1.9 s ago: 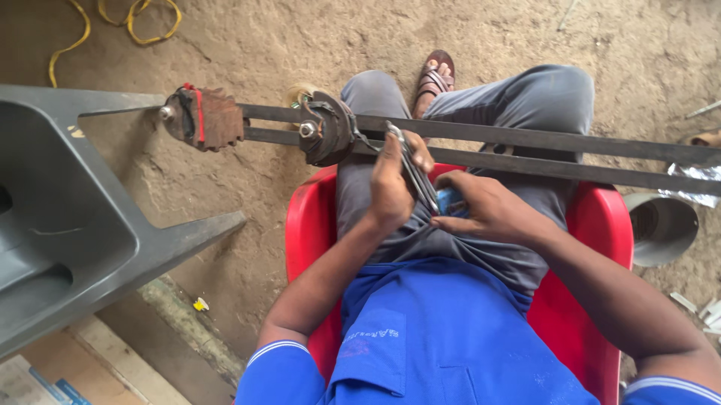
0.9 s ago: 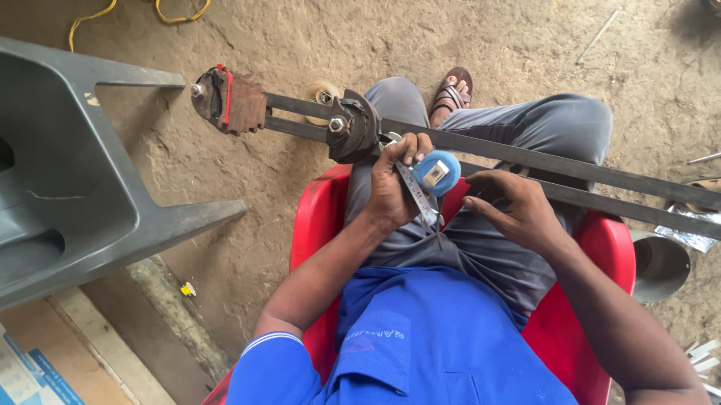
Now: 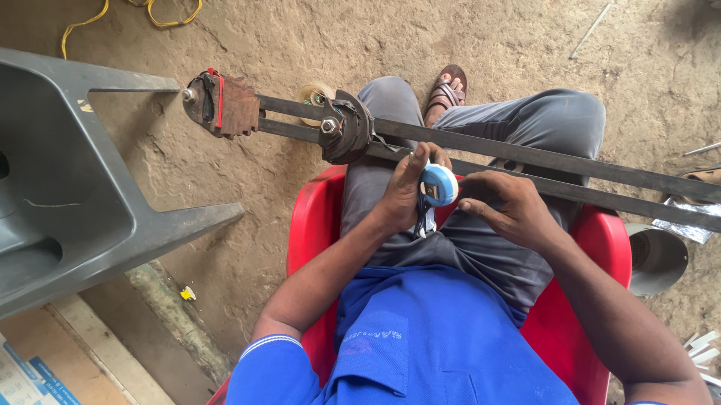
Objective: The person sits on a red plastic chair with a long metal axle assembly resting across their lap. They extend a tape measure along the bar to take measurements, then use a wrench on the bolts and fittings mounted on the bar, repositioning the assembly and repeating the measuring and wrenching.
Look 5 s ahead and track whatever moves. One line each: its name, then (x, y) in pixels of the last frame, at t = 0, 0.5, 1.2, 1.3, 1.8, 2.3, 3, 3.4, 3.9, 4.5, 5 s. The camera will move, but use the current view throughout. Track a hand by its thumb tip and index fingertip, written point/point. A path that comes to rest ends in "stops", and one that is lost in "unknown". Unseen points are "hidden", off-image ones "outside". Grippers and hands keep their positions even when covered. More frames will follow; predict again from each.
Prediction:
blue tape measure: (438, 185) (445, 149) (455, 151) (466, 156) (448, 134) (448, 125) (490, 171) (509, 209) (452, 217) (427, 183) (429, 181)
bunch of steel wrenches: (424, 205) (428, 197) (427, 200) (429, 205) (449, 184) (498, 165) (525, 143) (506, 162) (436, 176) (395, 180) (394, 175)
left hand: (418, 145)/(440, 163) (409, 141)/(442, 167) (421, 146)/(451, 178) (431, 152)/(459, 170) (430, 158)/(447, 147) (396, 139)/(412, 109) (420, 144)/(423, 130) (450, 167)/(466, 153) (428, 153)/(446, 162) (365, 141)/(380, 160) (391, 135)/(402, 118)
right hand: (461, 208)/(462, 184) (463, 207)/(464, 185) (466, 205)/(464, 181) (469, 205)/(466, 178) (446, 204)/(444, 202) (494, 181)/(514, 171) (535, 155)/(512, 169) (529, 168)/(495, 204) (480, 178)/(438, 211) (457, 197)/(449, 193) (454, 207)/(445, 199)

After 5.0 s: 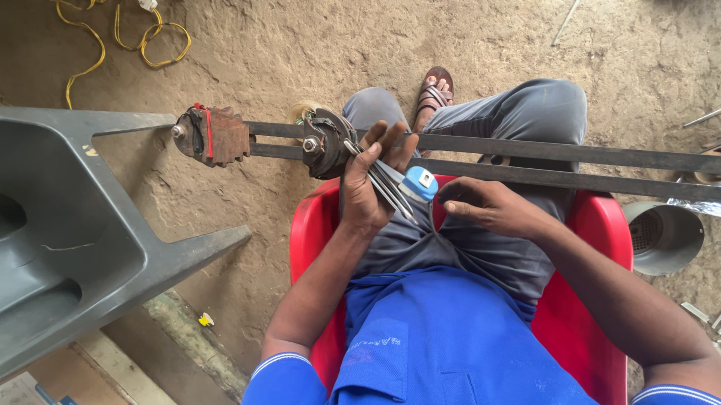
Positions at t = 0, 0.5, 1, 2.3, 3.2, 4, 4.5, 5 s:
blue tape measure: (419, 185) (432, 183) (444, 182) (445, 206) (459, 198) (445, 117) (407, 148) (447, 174)
bunch of steel wrenches: (384, 182) (402, 192) (418, 203) (464, 156) (413, 162) (436, 187) (437, 185) (465, 162)
left hand: (376, 145)/(385, 126) (424, 182)/(437, 176) (444, 198)/(449, 158) (417, 169)/(454, 145) (395, 139)/(414, 136) (413, 144)/(453, 171) (419, 165)/(456, 176) (450, 202)/(442, 206)
right hand: (448, 207)/(440, 200) (442, 217)/(449, 214) (437, 215)/(427, 218) (457, 181)/(452, 188) (441, 219)/(440, 185) (486, 170)/(484, 160) (445, 213)/(453, 196) (464, 198)/(472, 192)

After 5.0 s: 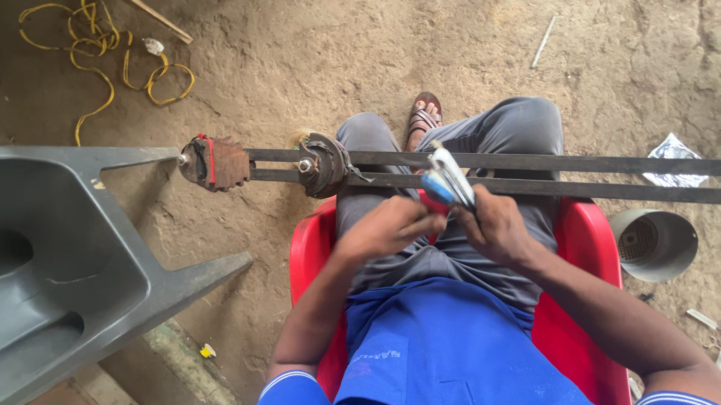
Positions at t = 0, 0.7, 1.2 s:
blue tape measure: (437, 189) (419, 210) (436, 162)
bunch of steel wrenches: (453, 177) (422, 189) (403, 176)
left hand: (441, 215)/(435, 220) (416, 173)/(426, 175) (387, 158)/(402, 155)
right hand: (455, 211)/(462, 205) (434, 247)/(448, 222) (467, 224)/(464, 181)

